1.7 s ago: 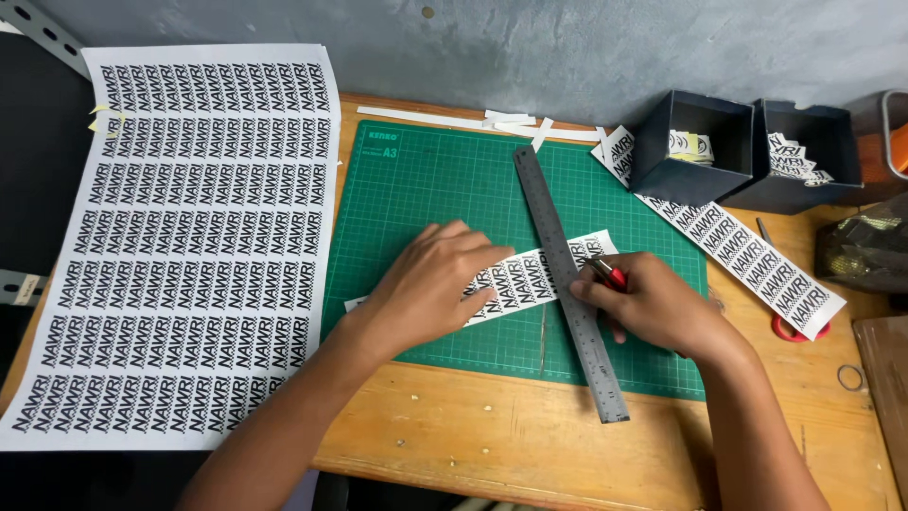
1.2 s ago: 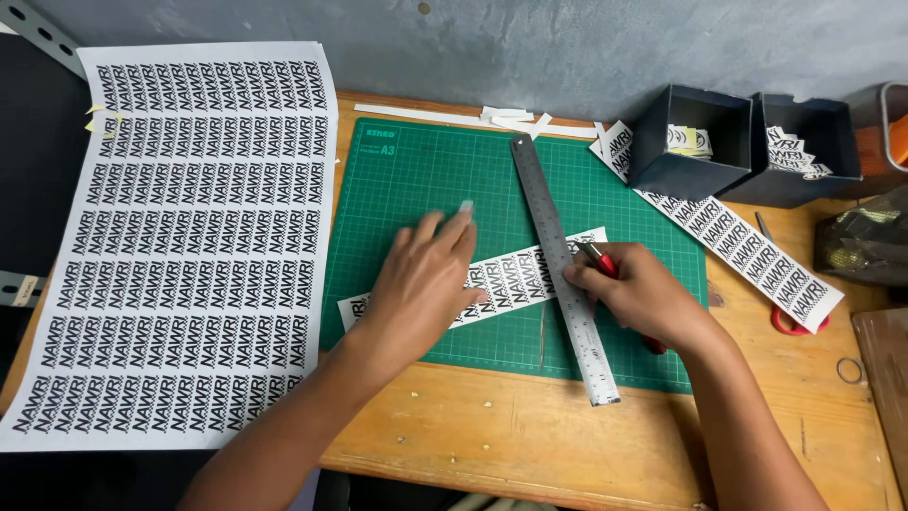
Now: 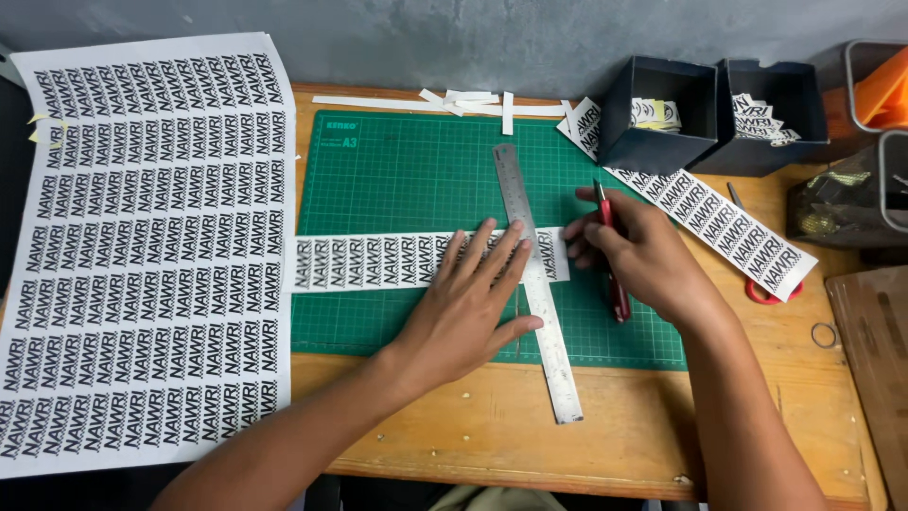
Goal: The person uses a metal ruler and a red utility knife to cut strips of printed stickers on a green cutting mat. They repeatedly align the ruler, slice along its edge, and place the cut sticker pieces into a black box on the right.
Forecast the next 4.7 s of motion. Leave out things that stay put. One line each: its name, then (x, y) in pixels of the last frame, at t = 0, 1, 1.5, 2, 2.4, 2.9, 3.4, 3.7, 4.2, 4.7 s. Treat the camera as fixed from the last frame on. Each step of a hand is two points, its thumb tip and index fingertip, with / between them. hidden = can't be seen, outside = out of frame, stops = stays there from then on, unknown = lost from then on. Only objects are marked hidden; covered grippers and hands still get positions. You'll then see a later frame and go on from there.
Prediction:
metal ruler: (536, 281) (524, 271) (527, 267) (530, 264) (530, 259) (533, 256) (535, 264) stops
red utility knife: (609, 238) (565, 241) (568, 239) (579, 230) (580, 196) stops
printed sticker strip: (430, 260) (407, 278) (409, 260) (415, 260) stops
left hand: (545, 322)/(527, 246) (536, 303)/(522, 230) (529, 300)/(531, 232) (539, 304)/(530, 230) (541, 310)/(531, 227) (548, 309)/(534, 219) (554, 317)/(535, 231) stops
right hand: (585, 229)/(570, 195) (547, 262)/(549, 225) (548, 260)/(542, 211) (568, 259)/(561, 207) (575, 215)/(571, 176) (574, 213)/(566, 176) (573, 212)/(563, 177) stops

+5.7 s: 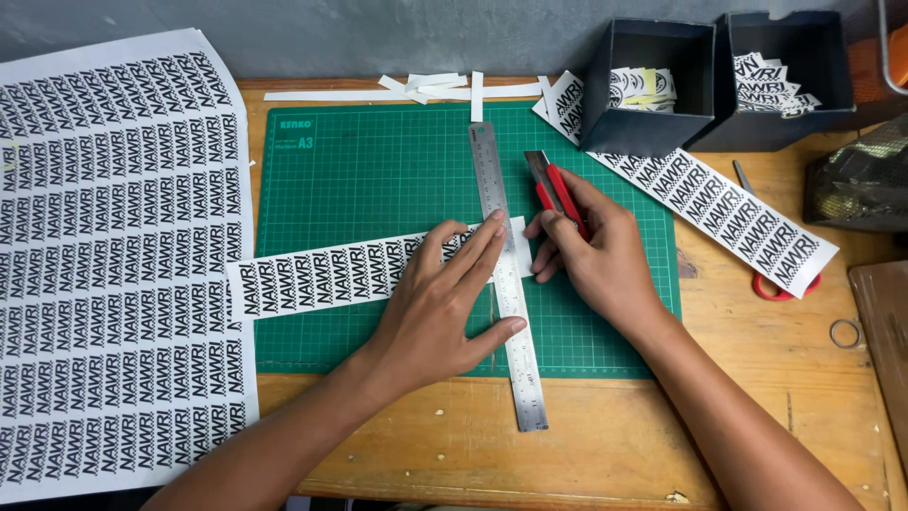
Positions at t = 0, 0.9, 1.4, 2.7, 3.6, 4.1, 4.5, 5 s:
metal ruler: (506, 274) (507, 273) (507, 270) (501, 274) (501, 274) (486, 281) (485, 278) (487, 272)
red utility knife: (555, 194) (555, 194) (555, 194) (517, 243) (548, 318) (557, 184) (554, 189) (552, 191)
left hand: (523, 321)/(505, 230) (524, 318)/(506, 229) (523, 312)/(505, 223) (515, 319)/(495, 241) (521, 316)/(495, 246) (491, 327)/(480, 253) (492, 323)/(480, 251) (499, 312)/(483, 243)
right hand: (547, 212)/(537, 172) (548, 210)/(536, 172) (546, 211)/(535, 172) (524, 271)/(519, 217) (551, 353)/(540, 283) (548, 210)/(557, 168) (548, 216)/(554, 174) (544, 218)/(551, 173)

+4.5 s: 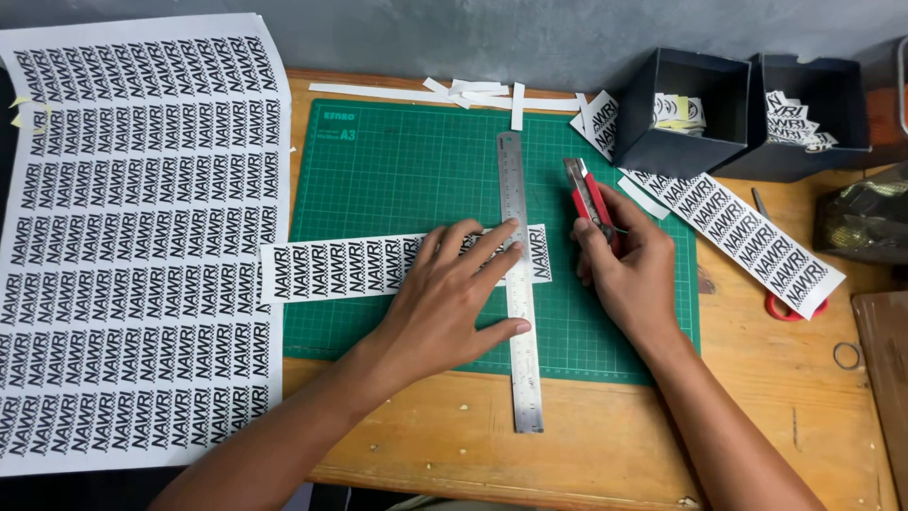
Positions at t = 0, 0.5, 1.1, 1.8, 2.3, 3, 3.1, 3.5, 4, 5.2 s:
red utility knife: (589, 200) (587, 202) (587, 201) (585, 202) (586, 203) (585, 202) (585, 202) (585, 202) (585, 201) (540, 254)
right hand: (581, 225)/(590, 186) (578, 227)/(587, 185) (578, 225)/(588, 187) (577, 227)/(586, 185) (578, 226)/(586, 186) (577, 227)/(586, 187) (578, 227)/(586, 187) (577, 227)/(586, 187) (575, 227)/(585, 187) (549, 295)/(544, 235)

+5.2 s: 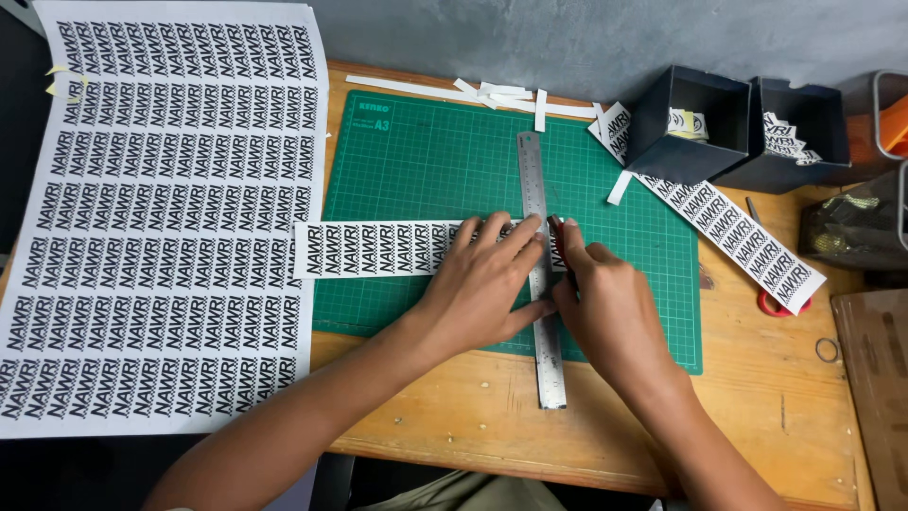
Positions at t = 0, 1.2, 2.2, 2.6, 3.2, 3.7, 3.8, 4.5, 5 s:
metal ruler: (541, 268) (539, 272) (542, 274) (542, 274) (542, 274) (542, 274) (542, 273) (568, 286) (570, 273)
red utility knife: (562, 246) (603, 212) (816, 169) (873, 157) (832, 180) (592, 230) (610, 220) (639, 215) (626, 217)
printed sticker strip: (431, 248) (426, 248) (418, 240) (418, 240) (418, 240) (430, 247) (436, 246) (490, 241) (488, 242)
single NAWRI sticker: hidden (572, 250) (759, 154) (826, 132) hidden hidden hidden hidden hidden
left hand: (545, 309)/(539, 242) (544, 310)/(541, 244) (689, 262)/(749, 156) (771, 228)/(836, 146) (710, 235)/(803, 147) (539, 322)/(538, 251) (553, 322)/(552, 253) (590, 326)/(600, 258) (607, 307)/(594, 226)
right hand: (570, 284)/(566, 228) (583, 243)/(603, 203) (770, 175)/(809, 166) (831, 153)/(875, 156) (792, 169)/(847, 159) (588, 256)/(600, 227) (601, 246)/(620, 218) (632, 241)/(648, 215) (617, 250)/(635, 218)

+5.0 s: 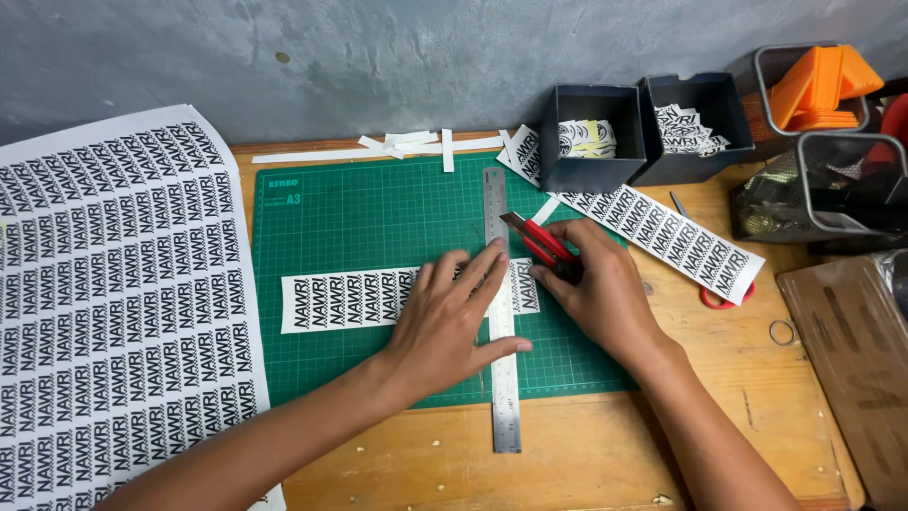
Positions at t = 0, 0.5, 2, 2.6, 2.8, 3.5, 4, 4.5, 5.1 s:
red utility knife: (541, 243) (534, 249) (543, 230) (541, 196) (499, 176) (558, 243) stops
right hand: (540, 276)/(549, 243) (531, 280)/(540, 249) (538, 252)/(539, 219) (523, 230)/(524, 186) (492, 209)/(477, 171) (550, 270)/(555, 239) stops

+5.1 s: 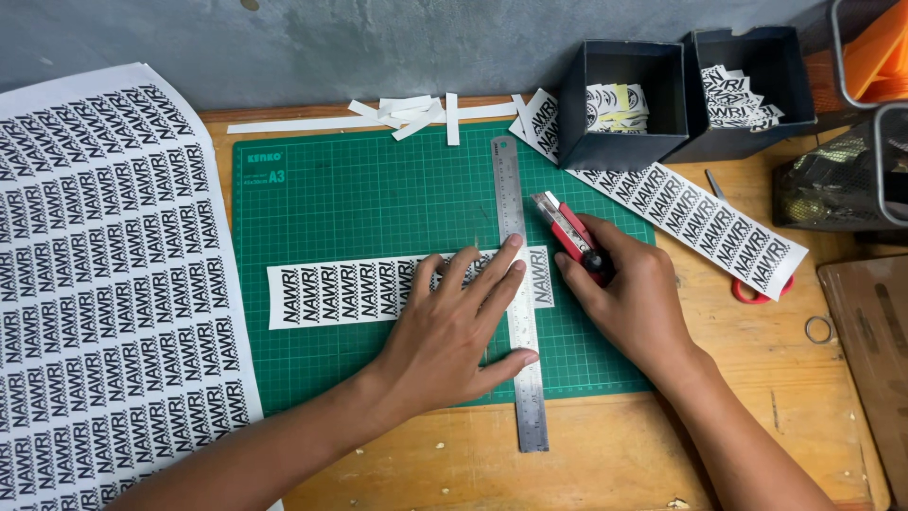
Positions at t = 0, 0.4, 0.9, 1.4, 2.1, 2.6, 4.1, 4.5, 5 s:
red utility knife: (569, 230) (570, 230) (569, 231) (570, 231) (568, 231) (568, 230) (568, 230) (570, 228) (559, 274)
right hand: (562, 262)/(569, 219) (560, 263)/(568, 220) (560, 263)/(567, 220) (561, 262)/(568, 220) (561, 262)/(568, 219) (561, 262)/(568, 219) (560, 262)/(568, 219) (561, 260)/(572, 214) (561, 313)/(562, 250)

